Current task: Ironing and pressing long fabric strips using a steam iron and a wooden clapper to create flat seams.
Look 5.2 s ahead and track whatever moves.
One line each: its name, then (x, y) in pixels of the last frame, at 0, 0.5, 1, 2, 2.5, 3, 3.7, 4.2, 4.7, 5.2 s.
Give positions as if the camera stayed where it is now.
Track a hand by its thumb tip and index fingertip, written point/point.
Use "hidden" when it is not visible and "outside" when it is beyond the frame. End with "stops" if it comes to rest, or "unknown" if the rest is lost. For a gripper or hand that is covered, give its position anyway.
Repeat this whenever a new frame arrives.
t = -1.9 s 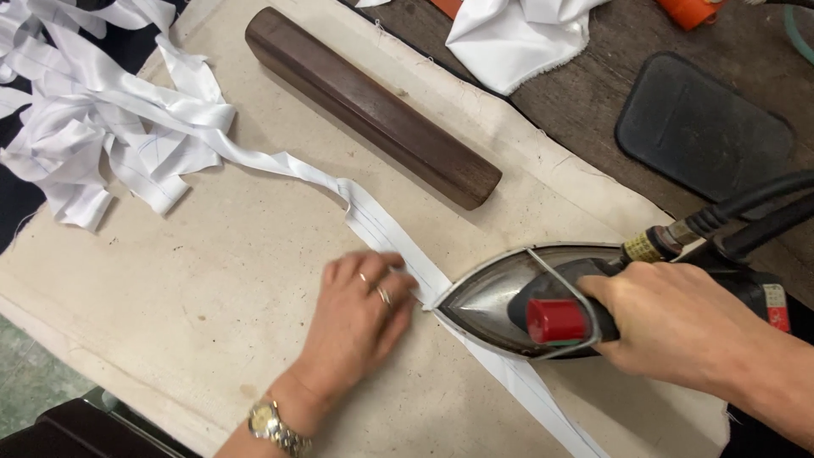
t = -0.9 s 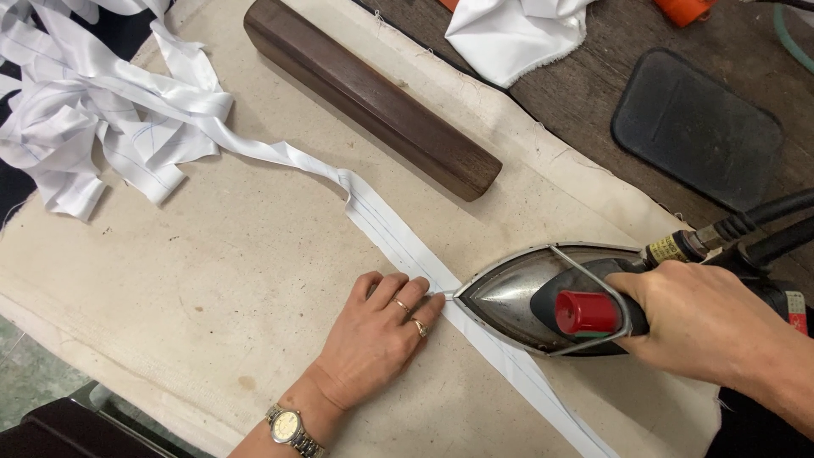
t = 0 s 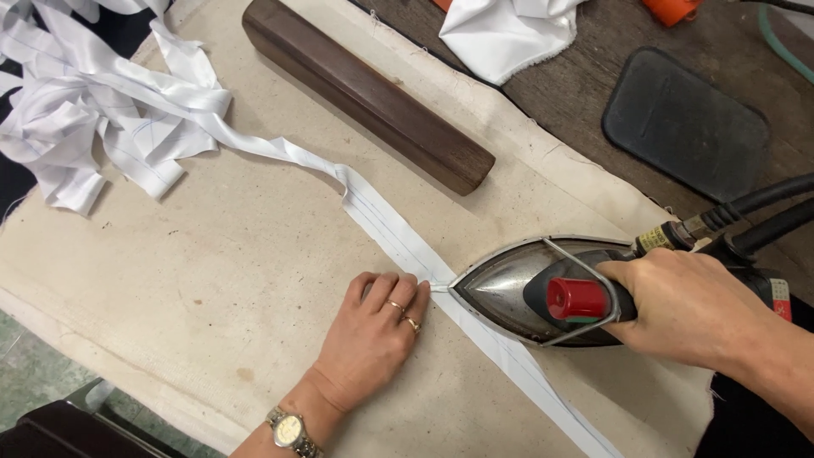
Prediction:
steam iron with red knob: (600, 293) (589, 290) (588, 290) (560, 283) (542, 278) (545, 280) (564, 285) (578, 288) (593, 292) (606, 293)
dark wooden clapper: (368, 95) (368, 95) (368, 95) (368, 95) (368, 95) (360, 91) (250, 301) (263, 304) (276, 299) (301, 292)
left hand: (413, 310)/(423, 281) (412, 308)/(424, 279) (411, 309)/(423, 275) (365, 210)/(356, 185) (349, 150)/(364, 102) (376, 113)/(426, 89) (283, 328)/(309, 254) (295, 330)/(326, 261) (311, 326)/(341, 258) (331, 322)/(365, 255)
right hand: (617, 316)/(623, 319) (601, 312)/(609, 307) (609, 315)/(613, 311) (577, 305)/(584, 304) (555, 299)/(553, 292) (569, 302)/(562, 293) (586, 308)/(581, 301) (599, 312)/(592, 308) (611, 317)/(605, 310) (625, 318)/(621, 313)

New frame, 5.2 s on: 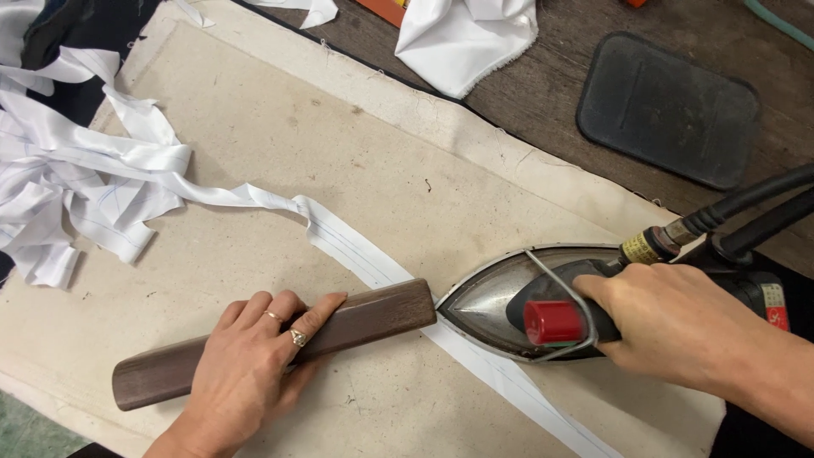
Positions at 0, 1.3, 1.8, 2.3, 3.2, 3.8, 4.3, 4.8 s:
steam iron with red knob: (590, 305) (722, 182) stops
dark wooden clapper: (276, 343) (281, 300) (282, 110) (293, 109) stops
long white fabric strip: (435, 326) (435, 326) (435, 326) (425, 313) (460, 310) (466, 322) stops
left hand: (316, 363)/(340, 294) (308, 323)/(363, 258) (328, 149)/(355, 88) (265, 228)/(270, 207) (447, 304)/(463, 282) (451, 300)/(452, 302) (448, 306)/(466, 303) (450, 308)/(466, 303)
right hand: (611, 330)/(607, 325) (754, 249)/(766, 232) outside outside (545, 348)/(536, 341) (510, 333)/(507, 336) (514, 336)/(503, 331) (511, 337)/(500, 329)

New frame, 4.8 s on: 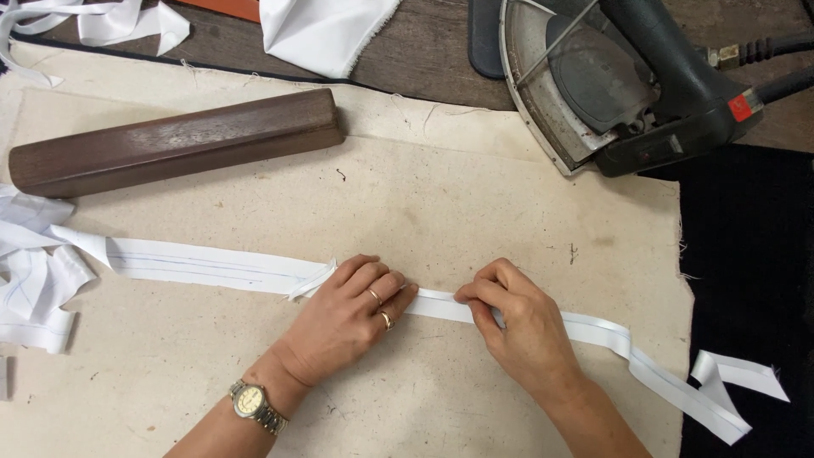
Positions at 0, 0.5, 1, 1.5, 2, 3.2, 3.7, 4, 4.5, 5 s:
steam iron with red knob: (623, 83) (623, 83) (623, 83) (623, 83) (611, 84) (592, 252) (583, 254) (568, 255) stops
long white fabric strip: (424, 304) (357, 288) (346, 288) (318, 287) (318, 287) (318, 287) (318, 287) (318, 287) (384, 297) (390, 306)
left hand: (399, 295)/(414, 285) (400, 343)/(417, 291) (419, 348)/(430, 295) (420, 352)/(427, 296) (423, 353)/(428, 297) (420, 355)/(426, 298) (418, 351)/(415, 303) (419, 352)/(415, 305) (373, 297)/(388, 273) (367, 291)/(379, 292)
right hand: (472, 301)/(458, 298) (471, 303)/(456, 300) (472, 303)/(457, 300) (656, 70)/(676, 23) (582, 45)/(613, 38) (607, 274)/(606, 275) (591, 279)/(593, 277) (569, 281)/(580, 279) stops

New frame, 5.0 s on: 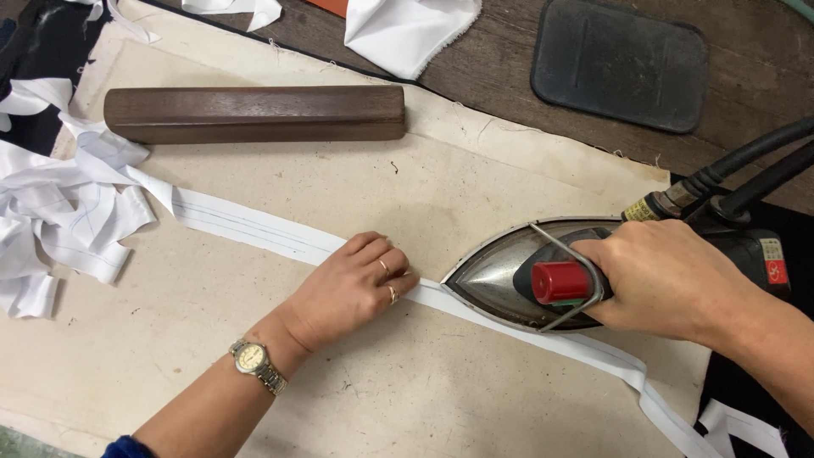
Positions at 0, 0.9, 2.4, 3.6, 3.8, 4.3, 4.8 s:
steam iron with red knob: (598, 276) (589, 275) (569, 271) (568, 272) (566, 270) (544, 266) (543, 266)
long white fabric strip: (420, 291) (420, 291) (389, 278) (398, 286) (398, 286) (385, 282) (373, 274)
left hand: (400, 273)/(412, 276) (402, 278)/(413, 274) (378, 266)/(387, 266) (381, 276)/(388, 269) (381, 272)/(387, 267) (369, 269)/(394, 259) (357, 259)/(371, 253)
right hand: (595, 296)/(605, 293) (586, 294)/(590, 290) (569, 295)/(577, 290) (570, 294)/(580, 290) (568, 294)/(577, 291) (539, 286)/(557, 285) (542, 287)/(556, 283)

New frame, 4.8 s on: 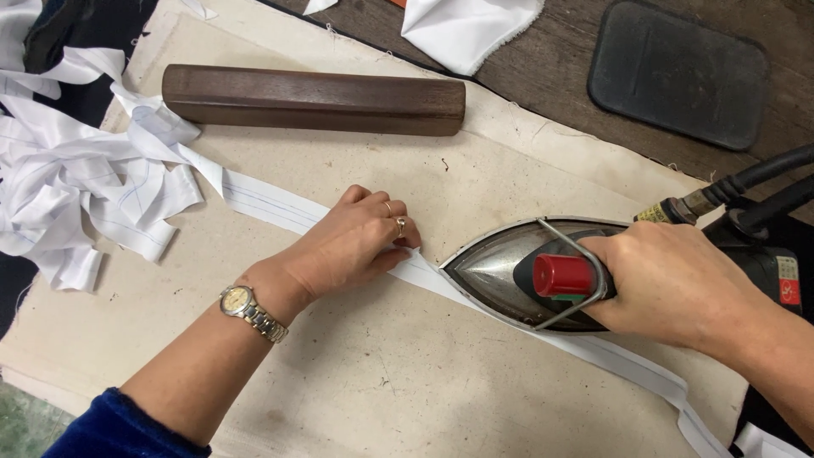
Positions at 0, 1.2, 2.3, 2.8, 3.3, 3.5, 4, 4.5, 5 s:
steam iron with red knob: (600, 276) (600, 276) (562, 262) (560, 262) (560, 262) (560, 262) (553, 260) (536, 256) (538, 253)
long white fabric strip: (415, 271) (419, 274) (410, 272) (387, 259) (389, 262) (389, 262) (388, 261) (378, 255) (378, 255)
left hand: (400, 254)/(414, 249) (387, 271)/(402, 263) (387, 268)/(403, 261) (378, 237)/(391, 240) (371, 247)/(381, 241) (370, 247)/(378, 241) (372, 250)/(379, 240) (356, 242)/(376, 227) (350, 234)/(362, 228)
right hand: (596, 297)/(612, 294) (599, 298)/(610, 292) (562, 282)/(572, 284) (560, 283)/(568, 283) (559, 281)/(567, 281) (558, 281)/(567, 283) (554, 277)/(558, 279) (531, 269)/(546, 271) (536, 272)/(542, 271)

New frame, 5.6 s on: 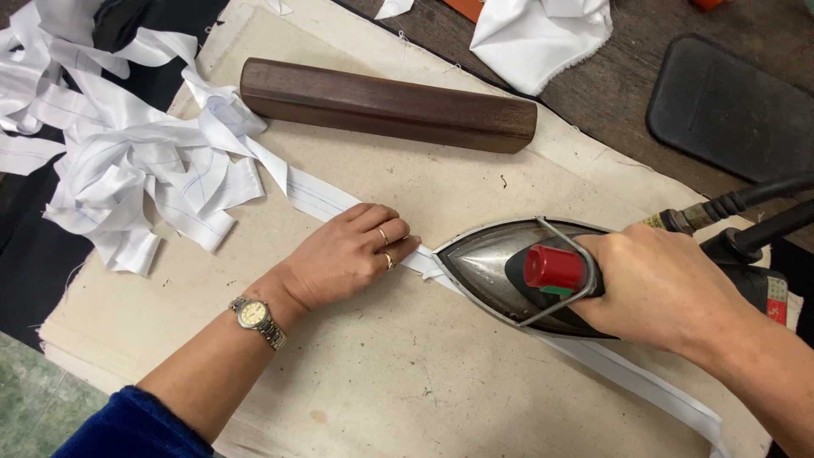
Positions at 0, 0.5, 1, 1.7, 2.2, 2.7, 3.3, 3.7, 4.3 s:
steam iron with red knob: (591, 277) (580, 273) (576, 272) (572, 270) (573, 269) (567, 267) (556, 260) stops
dark wooden clapper: (388, 106) (388, 106) (388, 106) (388, 106) (388, 106) (388, 106) (388, 106) (395, 110) (291, 131)
long white fabric strip: (426, 265) (422, 263) (419, 261) (413, 257) (413, 257) (411, 256) (403, 250) stops
left hand: (402, 244)/(415, 238) (402, 246)/(414, 236) (395, 241)/(408, 234) (384, 226)/(392, 227) (386, 233)/(389, 231) (385, 235)/(392, 228) (337, 214)/(346, 190) (385, 137)/(414, 84) (289, 171)/(336, 117)
right hand: (589, 293)/(595, 295) (578, 289)/(583, 289) (575, 286)/(579, 288) (568, 284)/(574, 287) (567, 282)/(578, 287) (565, 281)/(571, 284) (551, 276)/(557, 279) (538, 280)/(557, 281) (536, 279)/(553, 276)

